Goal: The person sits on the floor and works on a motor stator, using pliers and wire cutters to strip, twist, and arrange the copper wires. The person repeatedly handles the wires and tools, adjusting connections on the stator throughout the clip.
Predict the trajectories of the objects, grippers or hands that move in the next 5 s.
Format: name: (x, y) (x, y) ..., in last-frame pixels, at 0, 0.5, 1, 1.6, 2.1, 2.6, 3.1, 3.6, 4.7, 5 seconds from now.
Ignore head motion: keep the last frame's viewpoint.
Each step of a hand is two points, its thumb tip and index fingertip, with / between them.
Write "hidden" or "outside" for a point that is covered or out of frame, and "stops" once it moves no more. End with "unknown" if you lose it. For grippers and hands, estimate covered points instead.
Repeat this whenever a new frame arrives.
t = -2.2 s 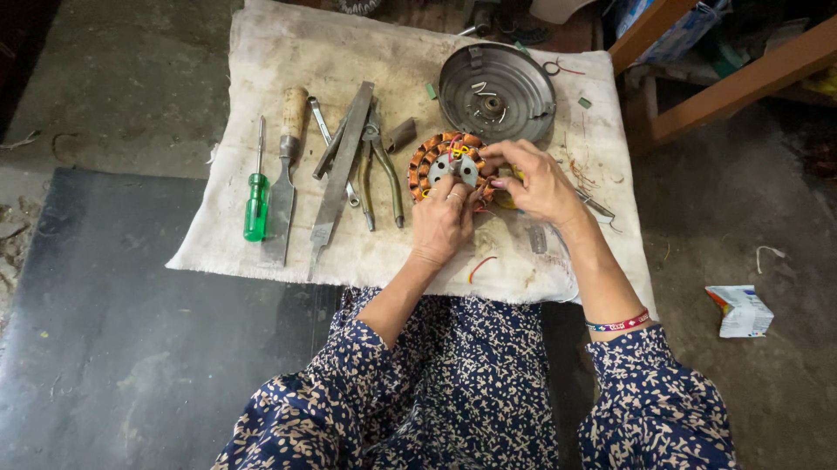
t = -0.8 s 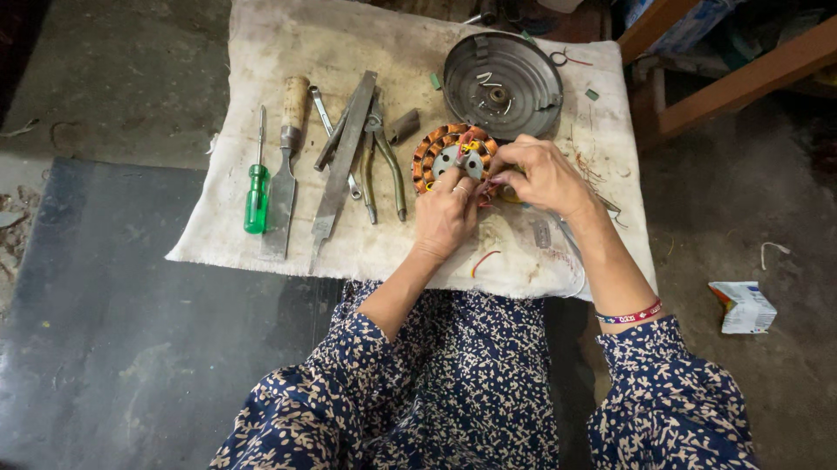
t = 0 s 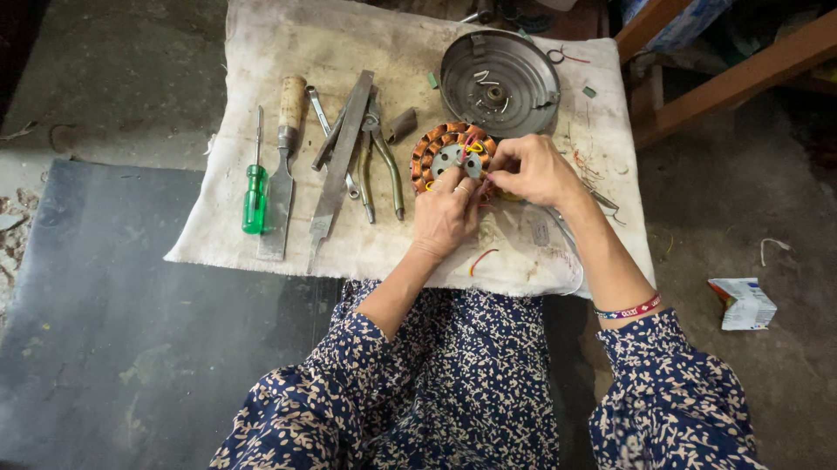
right hand: (495, 176)/(497, 170) (489, 168)/(496, 170) (511, 159)/(507, 147) (507, 176)/(493, 167) (505, 183)/(492, 175) (501, 183)/(493, 176) (489, 175)/(500, 173) (498, 174)/(513, 171) (510, 186)/(489, 175) (501, 184)/(495, 178)

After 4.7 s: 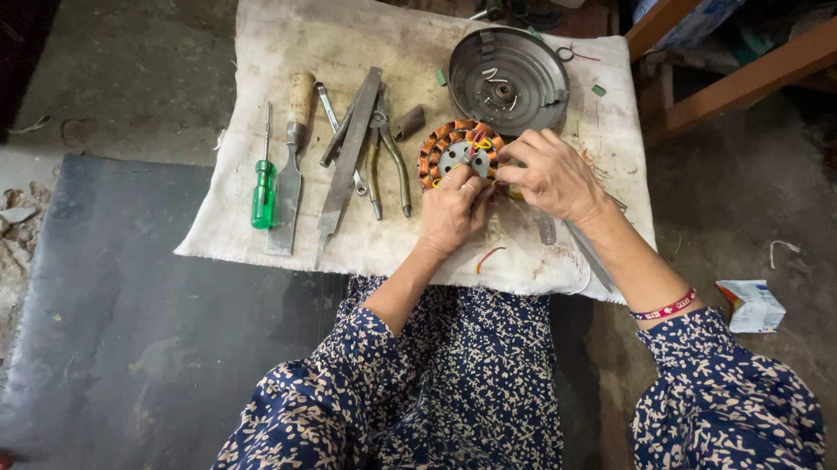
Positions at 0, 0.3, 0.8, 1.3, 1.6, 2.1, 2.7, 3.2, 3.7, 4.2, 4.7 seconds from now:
right hand: (518, 183)/(497, 172) (508, 181)/(503, 175) (501, 169)/(504, 172) (514, 177)/(506, 163) (516, 182)/(499, 173) (514, 189)/(503, 173) (494, 171)/(505, 174) (516, 174)/(507, 151) (511, 186)/(504, 170) (513, 183)/(505, 174) (511, 185)/(509, 177)

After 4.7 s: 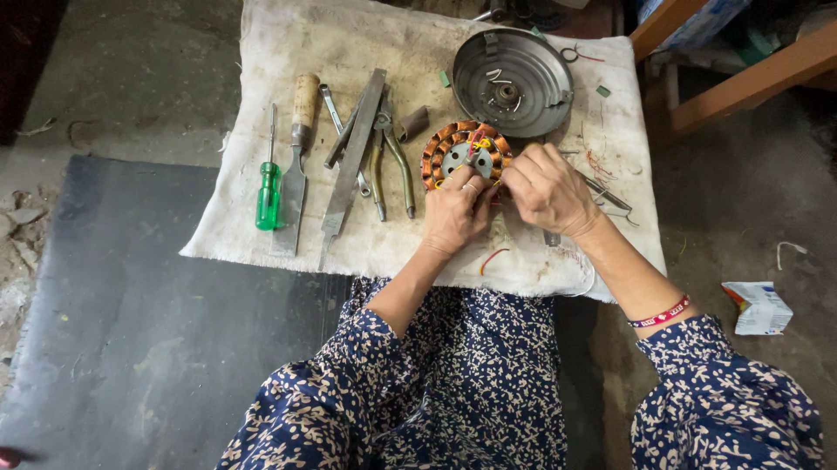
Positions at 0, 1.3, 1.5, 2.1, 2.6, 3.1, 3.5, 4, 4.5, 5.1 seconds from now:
right hand: (514, 185)/(512, 177) (513, 180)/(507, 169) (519, 178)/(509, 172) (511, 173)/(515, 171) (506, 168)/(512, 179) (515, 182)/(510, 170) (518, 186)/(509, 173) (505, 170)/(517, 174) (515, 159)/(520, 162) (519, 179)/(510, 174)

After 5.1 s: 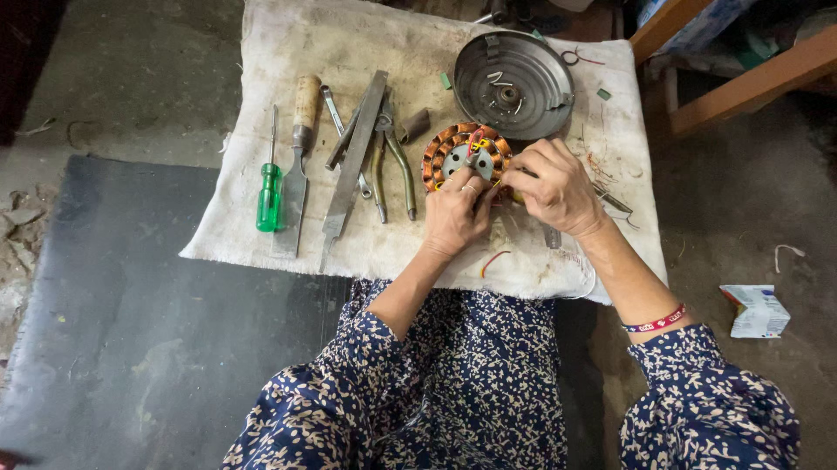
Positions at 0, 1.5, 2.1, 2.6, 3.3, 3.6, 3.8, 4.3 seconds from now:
right hand: (519, 182)/(510, 177) (508, 178)/(513, 172) (507, 168)/(514, 179) (515, 180)/(514, 164) (516, 176)/(509, 171) (516, 179)/(508, 169) (517, 182)/(507, 172) (503, 167)/(514, 168)

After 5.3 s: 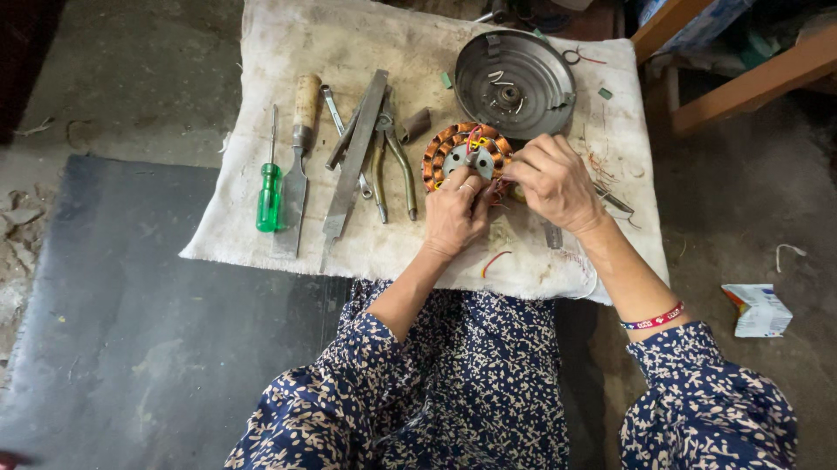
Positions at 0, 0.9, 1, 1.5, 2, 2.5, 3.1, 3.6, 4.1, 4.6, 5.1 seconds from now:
left hand: (492, 188)/(487, 187) (493, 188)/(487, 188) (493, 189)/(488, 186) (492, 189)/(485, 187) (492, 188)/(486, 188) (493, 189)/(487, 188) (490, 189)/(486, 188) (490, 188)/(486, 188) (473, 229)/(477, 214) (393, 172)/(386, 161) (393, 173)/(384, 163)
right hand: (518, 175)/(511, 171) (502, 168)/(509, 184) (510, 160)/(518, 181) (516, 178)/(511, 173) (518, 180)/(508, 170) (520, 182)/(507, 170) (503, 170)/(516, 170) (505, 162)/(514, 178) (579, 182)/(540, 194) (538, 179)/(535, 193) (523, 184)/(527, 200)

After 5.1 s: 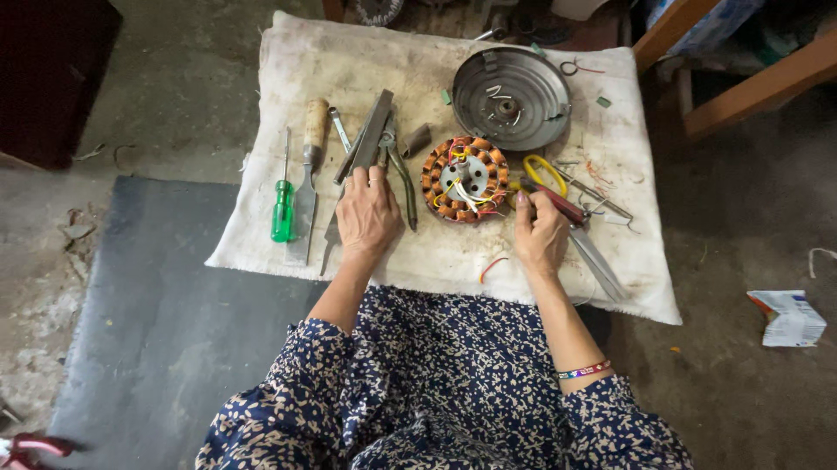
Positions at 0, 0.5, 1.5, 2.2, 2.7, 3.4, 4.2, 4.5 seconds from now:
left hand: (388, 187)/(379, 178) (384, 185)/(379, 180) (396, 200)/(390, 179) (429, 213)/(414, 180) (427, 207)/(433, 190) (450, 202)/(451, 193) (465, 196)/(461, 190) (430, 206)/(415, 186)

